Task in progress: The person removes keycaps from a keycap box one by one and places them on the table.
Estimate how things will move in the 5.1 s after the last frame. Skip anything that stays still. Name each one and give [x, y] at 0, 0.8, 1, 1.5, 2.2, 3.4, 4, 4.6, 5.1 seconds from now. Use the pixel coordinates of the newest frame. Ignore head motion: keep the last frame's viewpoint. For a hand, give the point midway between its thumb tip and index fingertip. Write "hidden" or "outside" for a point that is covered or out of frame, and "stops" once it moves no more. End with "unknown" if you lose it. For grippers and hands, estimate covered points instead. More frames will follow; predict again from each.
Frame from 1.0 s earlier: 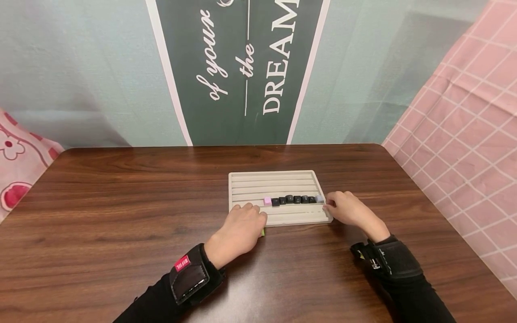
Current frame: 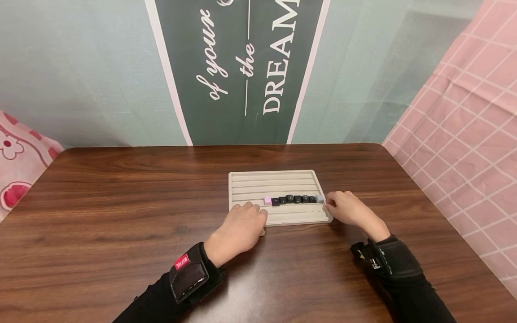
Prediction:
left hand: [265, 230] [269, 219] [271, 215] [272, 211] [268, 203] [272, 201] [271, 200] [270, 203] [270, 207]

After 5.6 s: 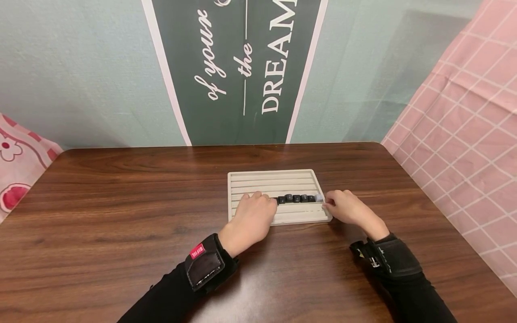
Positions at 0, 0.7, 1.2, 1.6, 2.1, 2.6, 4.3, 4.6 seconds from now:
left hand: [272, 214] [276, 229] [273, 231] [273, 232] [274, 230] [274, 228] [270, 223] [258, 215]

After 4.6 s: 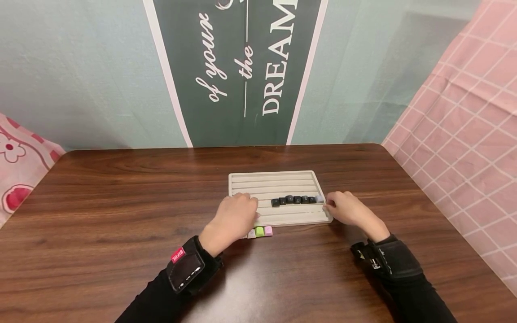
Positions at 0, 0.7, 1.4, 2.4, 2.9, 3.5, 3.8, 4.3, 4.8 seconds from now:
left hand: [259, 215] [233, 213] stops

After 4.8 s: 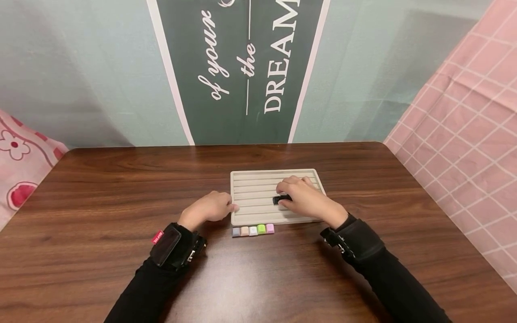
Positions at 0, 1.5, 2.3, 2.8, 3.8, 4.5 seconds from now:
black keycap: [276, 200] [276, 200] [277, 199] [280, 201] [281, 218] [280, 229]
right hand: [284, 201] [286, 203] [285, 202] [288, 204] [291, 222] [290, 233]

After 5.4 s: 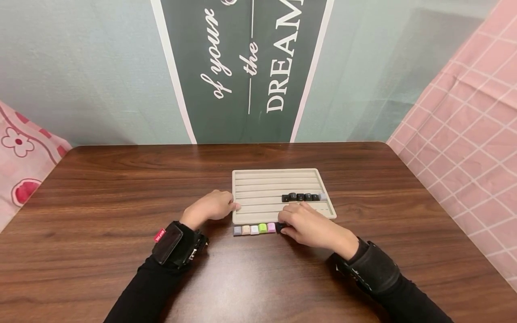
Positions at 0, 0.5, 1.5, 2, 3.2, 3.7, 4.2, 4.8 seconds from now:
right hand: [289, 233] [289, 232] [289, 230] [290, 221] [292, 202] stops

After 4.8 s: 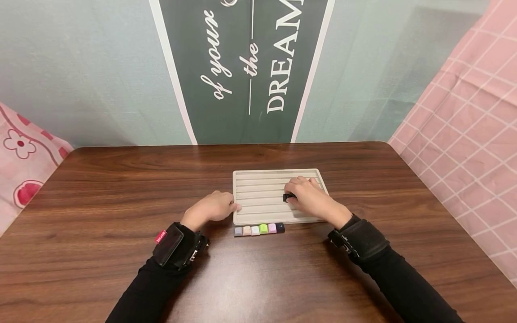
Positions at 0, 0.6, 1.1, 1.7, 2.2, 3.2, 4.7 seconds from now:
black keycap: [287, 197] [287, 197] [287, 198] [287, 196] [287, 201] [288, 218] [290, 229]
right hand: [293, 201] [293, 201] [293, 201] [294, 200] [294, 204] [297, 221] [298, 233]

